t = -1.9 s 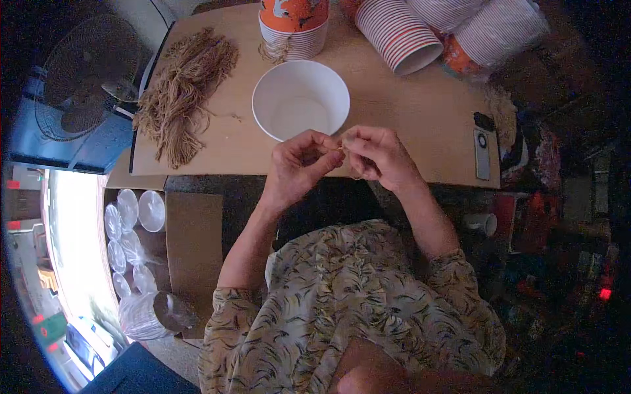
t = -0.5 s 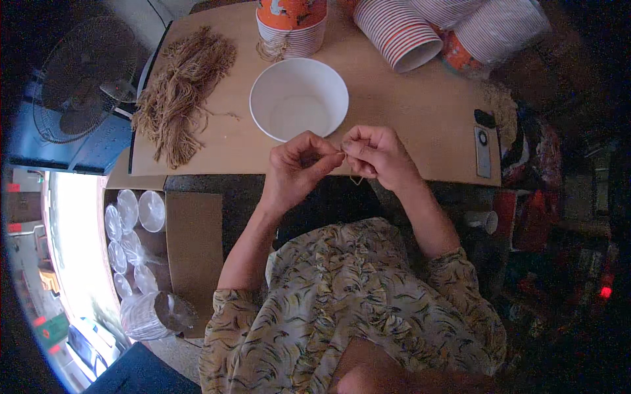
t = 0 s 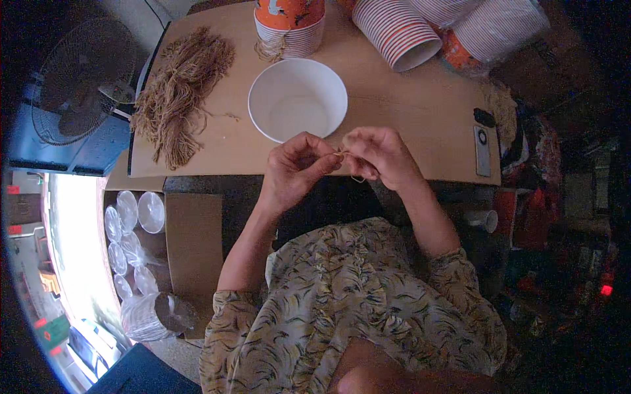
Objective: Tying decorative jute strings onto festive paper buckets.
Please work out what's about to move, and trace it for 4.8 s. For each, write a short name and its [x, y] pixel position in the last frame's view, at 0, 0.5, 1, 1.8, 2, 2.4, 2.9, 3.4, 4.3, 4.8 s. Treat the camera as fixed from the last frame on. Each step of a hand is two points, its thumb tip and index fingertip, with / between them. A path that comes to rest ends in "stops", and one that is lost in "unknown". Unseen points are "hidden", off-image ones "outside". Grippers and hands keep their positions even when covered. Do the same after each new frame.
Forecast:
paper bucket with white interior: [298, 100] [298, 100] [298, 100] [298, 100] [298, 100] [298, 100] [298, 100] [298, 100] [307, 92] [283, 85]
single jute string: [342, 153] [340, 151] [339, 151] [338, 151] [339, 151] [338, 149] [343, 144] [343, 143] [373, 141] [383, 116]
left hand: [334, 157]/[330, 155] [333, 159]/[330, 147] [329, 155]/[333, 149] [325, 153]/[334, 145] [330, 154]/[334, 148] [328, 152]/[330, 150] [332, 154]/[337, 148] [332, 152]/[333, 148] [319, 142]/[322, 131] [297, 135]/[301, 122]
right hand: [350, 138]/[347, 150] [347, 144]/[343, 150] [350, 139]/[346, 150] [349, 143]/[348, 150] [348, 144]/[346, 150] [349, 140]/[345, 145] [354, 134]/[347, 137] [357, 147]/[357, 148] [417, 152]/[412, 151] [436, 170]/[423, 151]

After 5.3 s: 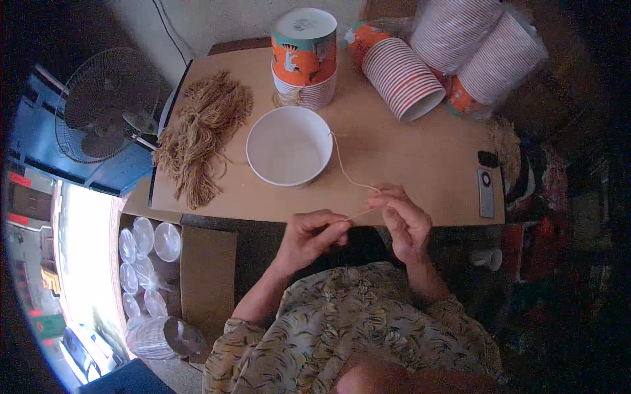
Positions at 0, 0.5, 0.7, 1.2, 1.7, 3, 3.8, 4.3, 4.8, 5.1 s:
paper bucket with white interior: [289, 146] [289, 146] [289, 146] [289, 146] [283, 146] [281, 148] [282, 180] [286, 182] [289, 180] [294, 171]
single jute string: [355, 183] [337, 194] [333, 214] [350, 174] [209, 125] [294, 180] [302, 208] [305, 213] [305, 208] [308, 172]
left hand: [342, 225]/[349, 223] [332, 232]/[332, 225] [331, 232]/[330, 225] [276, 200]/[276, 193] [268, 171]/[268, 163] [286, 190]/[283, 185] [288, 231]/[291, 222] [292, 234]/[294, 224] [293, 233]/[295, 222] [292, 226]/[306, 213]
right hand: [387, 210]/[373, 202] [345, 218]/[342, 192] [333, 226]/[332, 215] [361, 173]/[359, 172] [211, 109]/[226, 97] [300, 182]/[302, 176] [306, 201]/[308, 205] [307, 207]/[311, 210] [310, 208]/[313, 209] [311, 202]/[314, 201]

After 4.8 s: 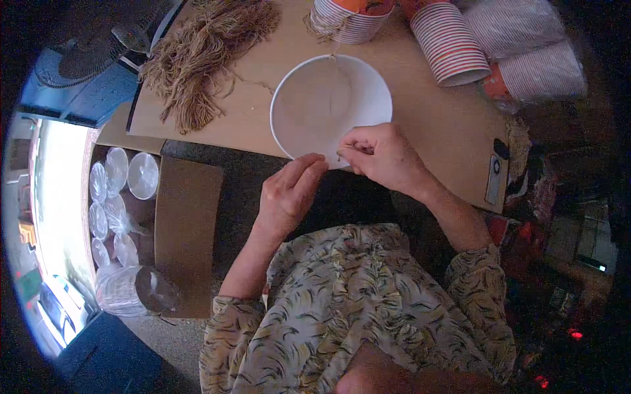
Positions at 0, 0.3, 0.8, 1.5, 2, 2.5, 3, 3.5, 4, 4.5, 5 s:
paper bucket with white interior: [330, 109] [344, 100] [348, 76] [381, 77] [407, 81] stops
single jute string: [337, 148] [348, 106] [327, 126] [341, 111] [354, 115] [356, 97] [348, 130] [366, 107] [379, 100] [372, 98] [362, 99]
left hand: [316, 176]/[324, 163] [316, 167]/[339, 154] [319, 129]/[331, 122] [328, 132]/[339, 121] [341, 127]/[335, 128] [341, 117]/[347, 103] [345, 104]/[339, 94] [361, 103]/[367, 108] [357, 100]/[361, 114] [359, 106]/[360, 113] [354, 107]/[353, 110]
right hand: [343, 149]/[345, 150] [345, 142]/[346, 141] [372, 117]/[374, 112] [351, 135]/[343, 136] [368, 109]/[371, 106] [374, 105]/[371, 102] [367, 128]/[367, 126] [377, 108]/[374, 109] [390, 98]/[387, 104] [385, 94]/[383, 96] [374, 92]/[373, 95]

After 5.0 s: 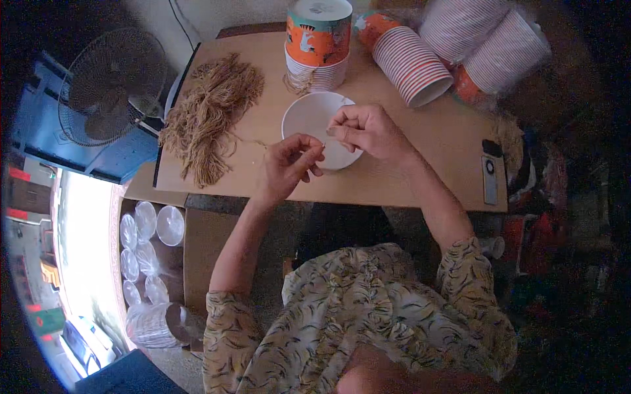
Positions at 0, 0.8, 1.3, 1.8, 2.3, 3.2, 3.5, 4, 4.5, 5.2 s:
single jute string: [325, 141] [319, 149] [315, 148] [317, 145] [319, 142] [312, 149] [315, 150] [315, 151] [318, 153] [323, 152]
left hand: [320, 149]/[322, 151] [314, 154]/[310, 148] [309, 153]/[307, 150] [309, 151]/[312, 148] [305, 154]/[311, 151] [302, 153]/[310, 152] [302, 154]/[310, 152] [305, 155]/[312, 150] [312, 156]/[315, 152] [312, 154]/[316, 156]
right hand: [332, 133]/[334, 135] [318, 141]/[325, 149] [320, 138]/[322, 144] [332, 147]/[319, 139] [330, 139]/[327, 136] [327, 150]/[314, 145] [324, 155]/[317, 152] [321, 152]/[318, 156] [325, 153]/[326, 157] [329, 149]/[324, 146]

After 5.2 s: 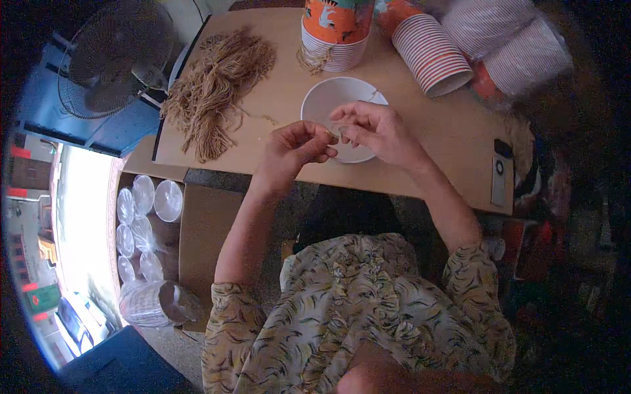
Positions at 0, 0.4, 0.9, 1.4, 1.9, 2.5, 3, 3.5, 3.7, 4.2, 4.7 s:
left hand: [325, 134]/[328, 136] [323, 137]/[327, 137] [327, 133]/[329, 135] [328, 135]/[329, 128] [321, 133]/[326, 133] [331, 142]/[333, 125] [333, 143]/[334, 139] [327, 138]/[333, 138] [328, 138]/[333, 138] [335, 143]/[335, 144] [335, 142]/[335, 143]
right hand: [343, 131]/[337, 126] [335, 136]/[332, 135] [340, 137]/[337, 129] [340, 133]/[339, 134] [341, 137]/[337, 134] [343, 139]/[341, 136] [345, 141]/[347, 141] [346, 138]/[344, 139] [346, 141]/[343, 139] [344, 143]/[348, 143] [344, 140]/[344, 137]

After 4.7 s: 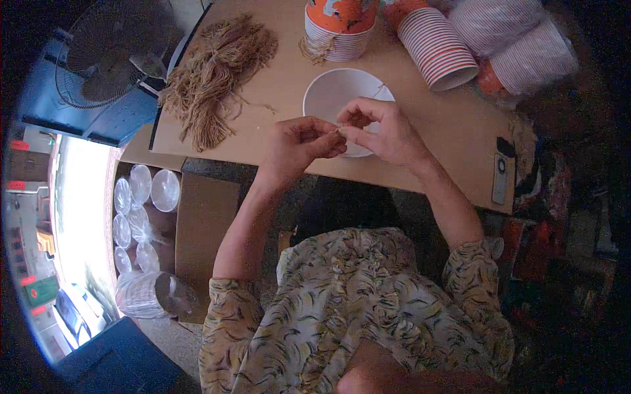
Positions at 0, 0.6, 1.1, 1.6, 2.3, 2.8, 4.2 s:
right hand: [346, 131]/[346, 128] [349, 119]/[346, 123] [347, 131]/[344, 130] [348, 129]/[350, 129] [346, 122]/[346, 125] [346, 121]/[347, 124] [350, 128]/[349, 131]

